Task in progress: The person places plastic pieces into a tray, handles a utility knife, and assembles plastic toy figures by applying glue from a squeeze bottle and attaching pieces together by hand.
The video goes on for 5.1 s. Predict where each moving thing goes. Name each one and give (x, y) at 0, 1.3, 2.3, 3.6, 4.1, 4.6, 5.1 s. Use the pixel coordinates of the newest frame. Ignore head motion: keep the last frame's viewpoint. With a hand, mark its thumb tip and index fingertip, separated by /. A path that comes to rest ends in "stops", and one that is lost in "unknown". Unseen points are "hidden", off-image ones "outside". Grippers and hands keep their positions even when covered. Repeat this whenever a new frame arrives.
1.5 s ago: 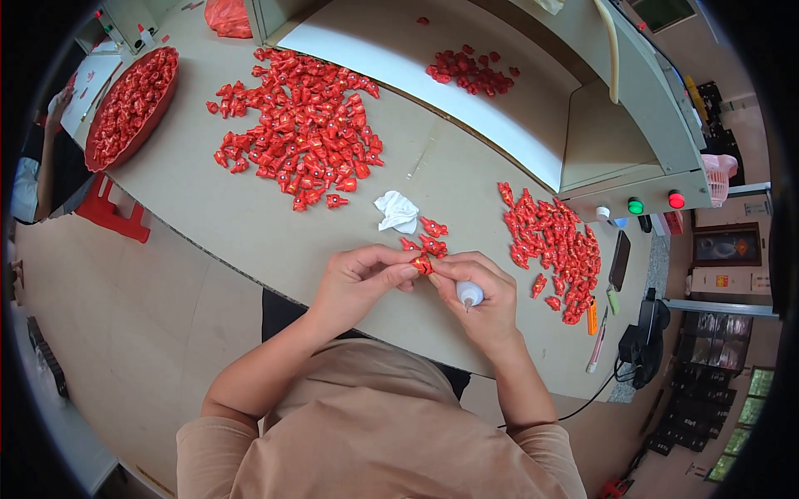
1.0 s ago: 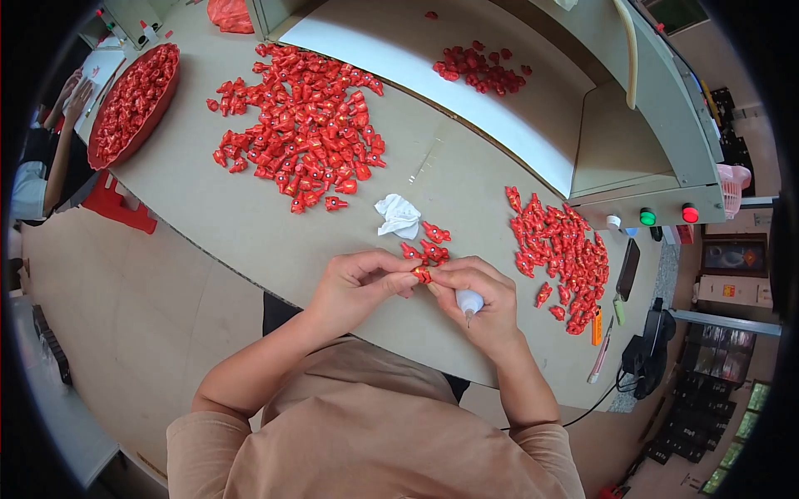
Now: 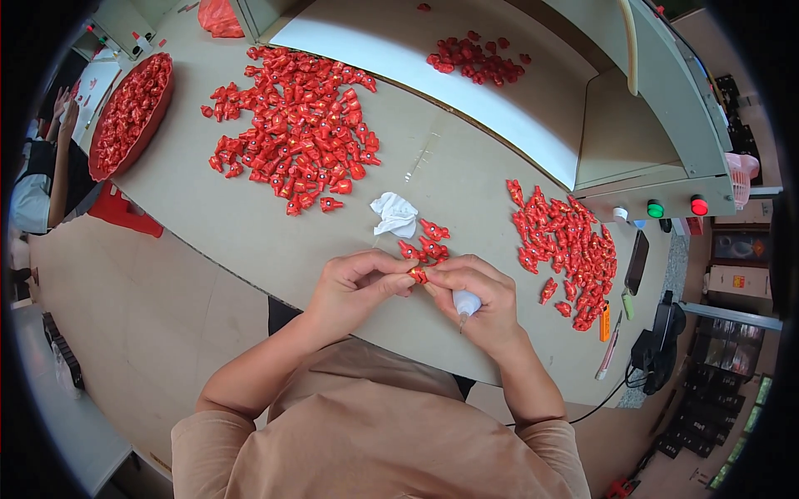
white glue squeeze bottle: (466, 303) (462, 277) (529, 252) (505, 285) (471, 291) stops
red cone-shaped toy piece: (331, 205) (331, 205) (331, 205) (390, 249) (390, 256) stops
left hand: (406, 280)/(413, 268) (404, 263)/(396, 289) (438, 370)/(457, 362) (378, 242)/(393, 240) (375, 245)/(388, 255) (377, 246)/(387, 258) (381, 255)/(389, 255)
right hand: (432, 289)/(430, 273) (423, 284)/(418, 268) (500, 240)/(496, 221) (502, 304)/(502, 267) (438, 303)/(471, 276) unknown

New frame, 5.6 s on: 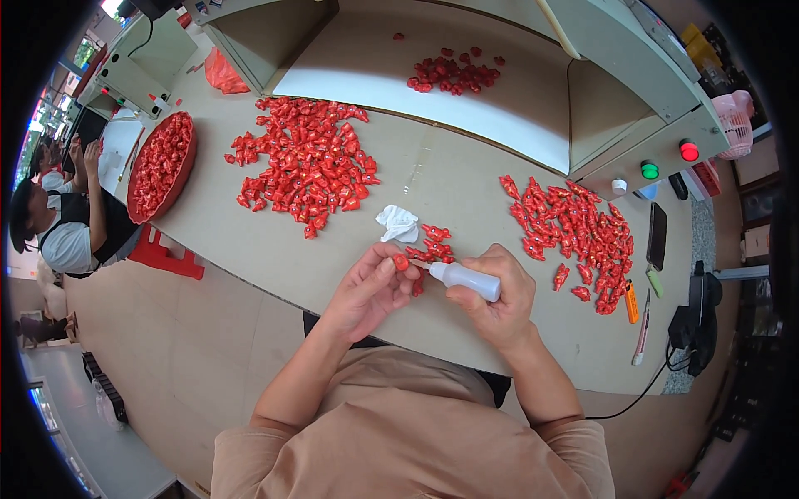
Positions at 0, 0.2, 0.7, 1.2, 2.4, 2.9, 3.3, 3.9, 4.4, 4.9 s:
white glue squeeze bottle: (468, 281) (466, 280) (469, 281) (467, 284) (459, 109) (485, 238) (476, 286) (463, 289) (457, 287) (461, 277)
red cone-shaped toy piece: (399, 262) (399, 262) (400, 260) (398, 258) (373, 258) (406, 244) (411, 268) (411, 271) (410, 268) (412, 261)
small red toy piece: hidden hidden hidden hidden hidden (444, 246) (425, 273) (421, 271) (418, 271) (421, 264)
left hand: (387, 259)/(396, 258) (386, 260)/(395, 257) (386, 265)/(390, 251) (388, 266)/(389, 249) (360, 258)/(373, 258) (388, 248)/(406, 242) (395, 271)/(411, 260) (402, 271)/(411, 268) (403, 270)/(411, 268) (404, 267)/(413, 261)
right hand: (437, 294)/(467, 268) (436, 294)/(466, 268) (438, 294)/(468, 268) (439, 293)/(468, 268) (433, 116)/(440, 114) (449, 245)/(442, 232) (436, 281)/(434, 264) (433, 282)/(426, 267) (428, 280)/(423, 266) (430, 273)/(428, 258)

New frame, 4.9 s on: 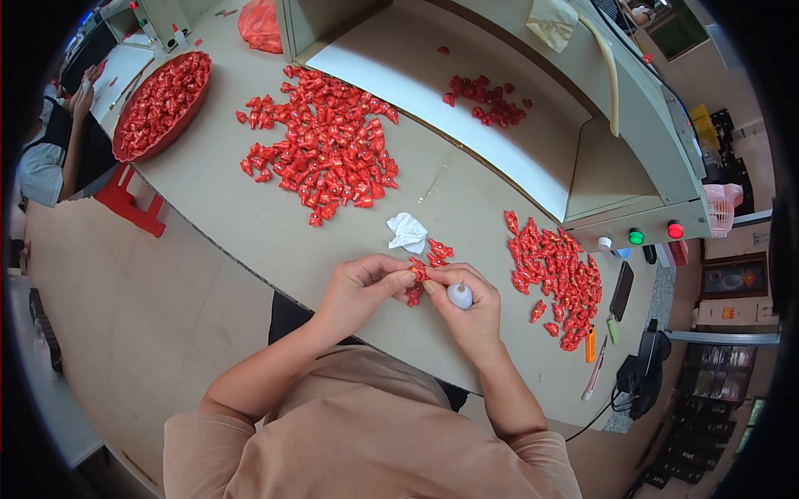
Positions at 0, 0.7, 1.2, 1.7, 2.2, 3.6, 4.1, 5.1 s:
white glue squeeze bottle: (459, 296) (461, 286) (459, 286) (457, 281) (456, 281) (507, 263) (501, 282) (462, 307)
red cone-shaped toy piece: (417, 272) (418, 285) (420, 291) (417, 285) (417, 285) hidden hidden hidden
left hand: (407, 276)/(415, 271) (403, 272)/(406, 274) stops
right hand: (430, 286)/(432, 272) (430, 291)/(423, 275) (429, 296)/(425, 285) (427, 290)/(423, 280) (424, 290)/(423, 280) (490, 256)/(496, 240) (505, 290)/(496, 268) (431, 319)/(463, 292)

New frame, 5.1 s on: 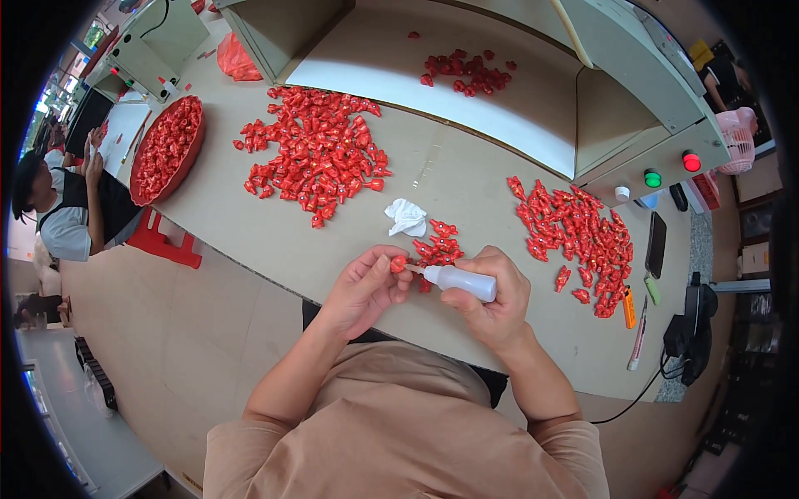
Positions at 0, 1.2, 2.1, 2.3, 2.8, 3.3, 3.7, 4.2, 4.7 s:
white glue squeeze bottle: (463, 282) (467, 284) (493, 212) (506, 133) (496, 90) (501, 247) (485, 278) (482, 280) (480, 284)
red cone-shaped toy piece: (398, 264) (397, 262) (349, 240) (361, 237) (367, 241) (409, 264) (424, 275) (427, 276) (430, 285)
small red toy piece: hidden hidden hidden hidden hidden (463, 234) (439, 270) (440, 273) (441, 287)
left hand: (381, 255)/(402, 254) (382, 263)/(393, 250) (341, 245)/(354, 232) (343, 238)/(359, 226) (351, 241)/(367, 230) (390, 266)/(407, 250) (409, 280)/(421, 264) (414, 281)/(426, 267) (419, 288)/(426, 278)
right hand: (433, 299)/(462, 267) (436, 297)/(466, 269) (479, 217)/(493, 206) (483, 137)/(490, 132) (478, 91)/(483, 82) (469, 239)/(466, 227) (447, 276)/(448, 259) (442, 281)/(447, 268) (445, 290)/(447, 284)

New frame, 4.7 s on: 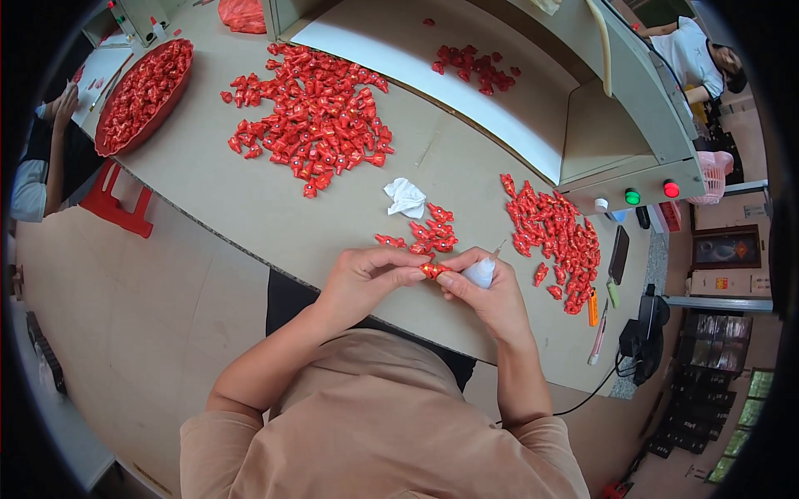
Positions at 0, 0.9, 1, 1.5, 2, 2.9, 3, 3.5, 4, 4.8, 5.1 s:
white glue squeeze bottle: (479, 272) (479, 248) (469, 249) (460, 256) (460, 252) (466, 247) (468, 248) (462, 254) (456, 259) (535, 242) (519, 221)
red cone-shaped toy piece: (427, 269) (431, 245) (418, 248) (412, 254) (412, 252) (413, 248) (414, 250) (410, 251) (416, 244) hidden hidden
small red toy piece: (438, 272) (439, 248) (426, 250) (421, 254) (421, 252) (426, 251) (428, 253) (422, 252) (427, 246) hidden hidden
red cone-shaped toy piece: (376, 160) (376, 160) (376, 160) (376, 160) (376, 160) (376, 160) (376, 160) (376, 160) (376, 160) (396, 160) (426, 295)
left hand: (415, 272)/(421, 262) (412, 253)/(417, 240) (404, 251)/(409, 239) (398, 261)/(404, 250) (398, 259)/(403, 247) (404, 256)/(408, 238) (401, 257)/(406, 240) (395, 250)/(399, 242) (395, 246)/(400, 241) (399, 175)/(400, 160) (417, 285)/(429, 282)
right hand: (443, 276)/(445, 269) (443, 255)/(441, 249) (433, 251)/(432, 245) (425, 259)/(425, 255) (423, 259)/(425, 253) (435, 250)/(428, 247) (437, 250)/(430, 245) (430, 256)/(422, 238) (422, 255)/(418, 236) (515, 236)/(524, 214) (511, 229)/(507, 214)

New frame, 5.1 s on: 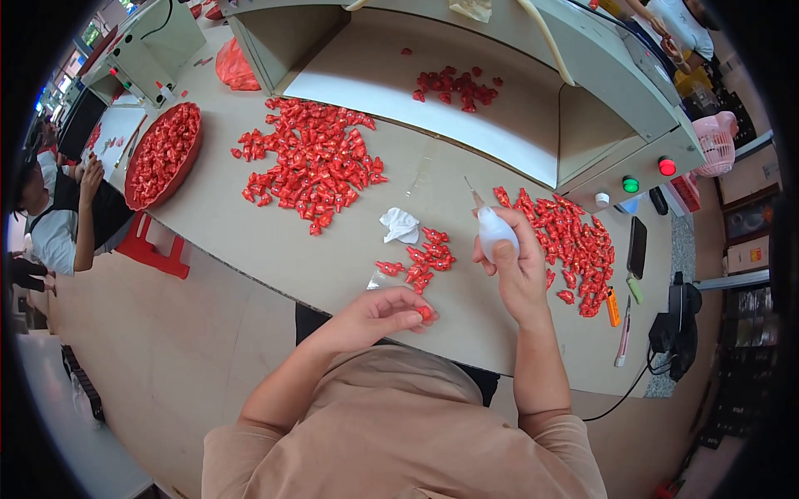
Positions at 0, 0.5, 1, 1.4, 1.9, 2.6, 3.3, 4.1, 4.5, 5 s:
white glue squeeze bottle: (496, 233) (500, 250) (470, 276) (468, 275) (468, 275) (471, 277) (469, 278) (464, 279) (492, 212) (483, 104)
red cone-shaped toy piece: (423, 312) (406, 269) (399, 266) (399, 269) (399, 270) (400, 266) (401, 268) (399, 264) (388, 263) (394, 258)
left hand: (412, 303)/(426, 300) (396, 268)/(412, 261) (384, 261)/(405, 260) (384, 263)/(405, 262) (385, 266)/(404, 261) (387, 269)/(400, 256) (382, 264)/(396, 254) (386, 265)/(397, 244) (374, 260)/(391, 251) (378, 255)/(394, 249)
right hand: (484, 243)/(486, 229) (504, 253)/(499, 241) (448, 287)/(467, 261) (443, 287)/(465, 261) (442, 284)/(466, 263) (444, 285)/(469, 264) (442, 287)/(467, 265) (443, 286)/(464, 268) (477, 217)/(491, 205) (470, 108)/(480, 95)

